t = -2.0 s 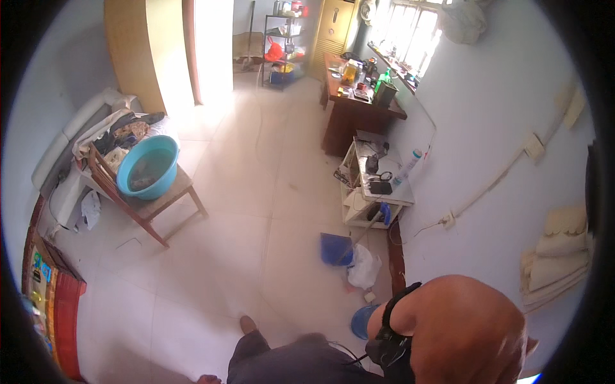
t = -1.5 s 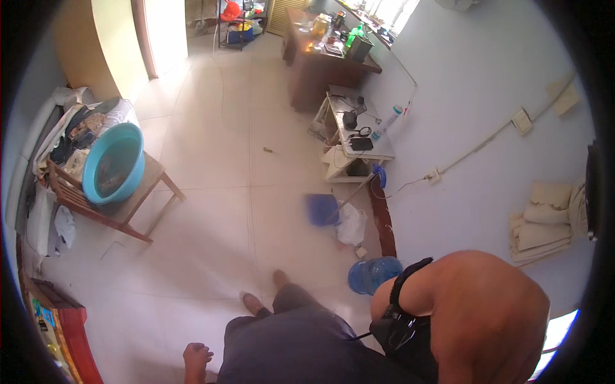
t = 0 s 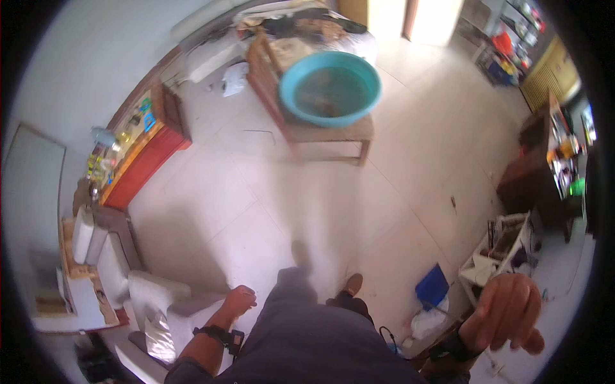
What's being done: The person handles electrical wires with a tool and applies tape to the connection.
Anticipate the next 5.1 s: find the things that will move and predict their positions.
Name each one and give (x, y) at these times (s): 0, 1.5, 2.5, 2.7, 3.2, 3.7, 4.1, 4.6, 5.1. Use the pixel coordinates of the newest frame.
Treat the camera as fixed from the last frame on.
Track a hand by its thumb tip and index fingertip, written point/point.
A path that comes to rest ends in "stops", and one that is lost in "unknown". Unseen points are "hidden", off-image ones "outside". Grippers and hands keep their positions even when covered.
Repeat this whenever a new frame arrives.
left hand: (255, 295)/(253, 292) (185, 198)/(187, 203) (153, 128)/(156, 134) (153, 123)/(154, 128) (151, 116)/(152, 118) (148, 111)/(148, 113) (146, 95)/(147, 97) (147, 96)/(148, 98) (115, 97)/(112, 102)

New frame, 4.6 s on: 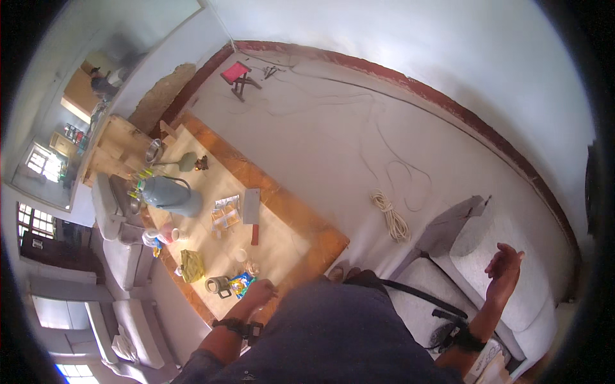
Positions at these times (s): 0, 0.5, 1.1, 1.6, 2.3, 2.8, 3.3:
left hand: (275, 291)/(275, 290) (227, 185)/(215, 179) (292, 213)/(290, 216) (256, 173)/(257, 176) (233, 133)/(236, 139) (205, 117)/(209, 122) (189, 105)/(193, 110)
right hand: (523, 250)/(500, 244) (528, 177)/(510, 182) (445, 69)/(433, 82) (323, 15)/(321, 31) (243, 17)/(247, 29) (209, 26)/(212, 35) (189, 34)/(191, 42)

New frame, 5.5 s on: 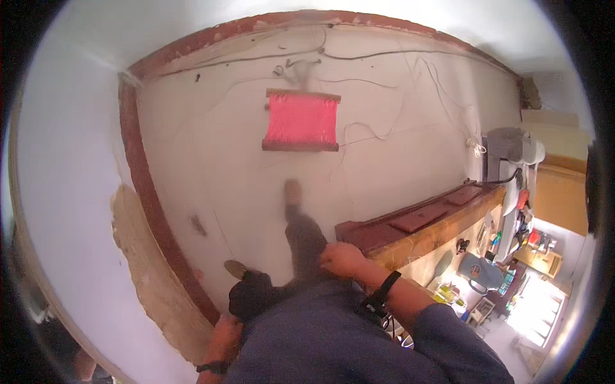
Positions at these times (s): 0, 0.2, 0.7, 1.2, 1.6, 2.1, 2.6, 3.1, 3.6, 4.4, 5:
roll of white tape: hidden hidden (270, 141) (270, 141) (270, 141) (270, 141) (274, 165) (278, 167) (267, 136) (298, 34) (318, 11)
left hand: (238, 323)/(237, 315) (232, 286)/(229, 282) (206, 203)/(215, 200) (202, 134)/(211, 134) (216, 90)/(220, 91) (255, 128)/(257, 129) (274, 170)/(276, 169) (280, 170)/(280, 170) (267, 134)/(268, 136) (297, 33)/(292, 32) (323, 17)/(313, 9)
right hand: (323, 267)/(324, 262) (339, 252)/(339, 248) (337, 198)/(342, 205) (307, 109)/(314, 117) (317, 82)/(322, 87) (325, 25)/(322, 33) (323, 24)/(317, 32) (311, 20)/(307, 28) (312, 17)/(308, 26) (307, 28)/(298, 23) (319, 12)/(314, 14)

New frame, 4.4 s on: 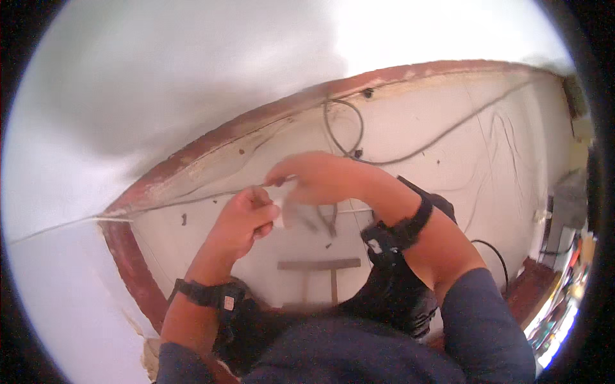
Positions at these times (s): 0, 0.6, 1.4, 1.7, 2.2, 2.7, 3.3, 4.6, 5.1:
roll of white tape: (278, 212) (303, 167) (335, 176) (325, 187) (333, 184) (329, 186) (334, 188) (330, 187) (285, 185)
left hand: (277, 207)/(267, 204) (316, 203)/(287, 165) (356, 203)/(340, 150) (350, 210)/(332, 156) (353, 208)/(334, 158) (352, 208)/(329, 159) (351, 205)/(341, 168) (326, 193)/(331, 187) (276, 194)/(284, 189)
right hand: (295, 191)/(275, 175) (306, 167)/(300, 163) (377, 185)/(376, 162) (356, 192)/(351, 172) (362, 179)/(356, 170) (362, 183)/(360, 176) (373, 172)/(362, 164) (347, 176)/(340, 175) (354, 140)/(353, 141)

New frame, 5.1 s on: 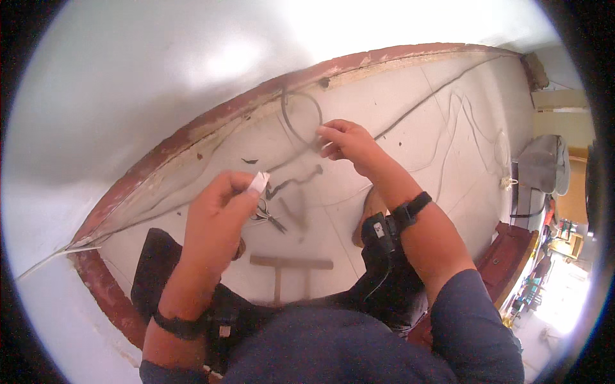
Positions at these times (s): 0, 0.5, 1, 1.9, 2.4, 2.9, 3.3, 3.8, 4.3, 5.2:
roll of white tape: (258, 184) (236, 189) (262, 190) (348, 184) (345, 183) (351, 175) (350, 183) (350, 180) (350, 177) (338, 142)
dark grey electrical cable with spliced wires: (293, 127) (286, 101) (295, 96) (377, 167) (375, 152) (364, 155) (363, 154) (364, 152) (367, 153) (358, 172)
left hand: (250, 195)/(257, 188) (235, 197)/(237, 190) (249, 197)/(255, 195) (342, 191)/(351, 184) (359, 178)/(361, 175) (363, 165)/(362, 162) (352, 153)/(357, 149) (349, 150)/(354, 145) (350, 156)/(355, 152) (334, 159)/(333, 146)
right hand: (320, 129)/(318, 131) (280, 108)/(292, 103) (279, 105)/(286, 98) (378, 166)/(374, 163) (376, 154)/(369, 149) (376, 158)/(368, 146) (374, 157)/(367, 148) (368, 146)/(365, 143) (367, 150)/(364, 142) (359, 162)/(358, 155)

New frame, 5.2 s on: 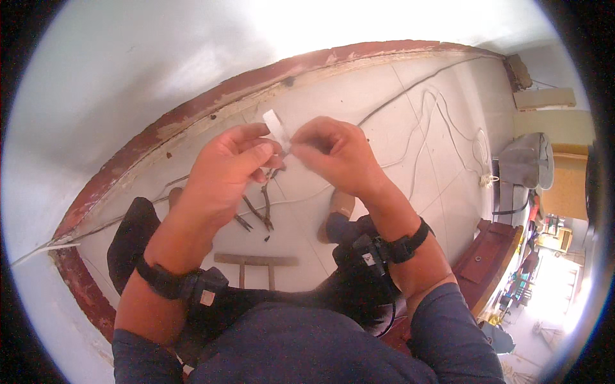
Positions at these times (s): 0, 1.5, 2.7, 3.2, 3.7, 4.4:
roll of white tape: (275, 128) (277, 134) (291, 171) (279, 169) (270, 132) (275, 129)
left hand: (268, 142)/(272, 133) (269, 154)/(266, 147) (277, 172)/(283, 154) (274, 159)/(275, 145) (277, 152)/(271, 131) (274, 152)/(251, 141)

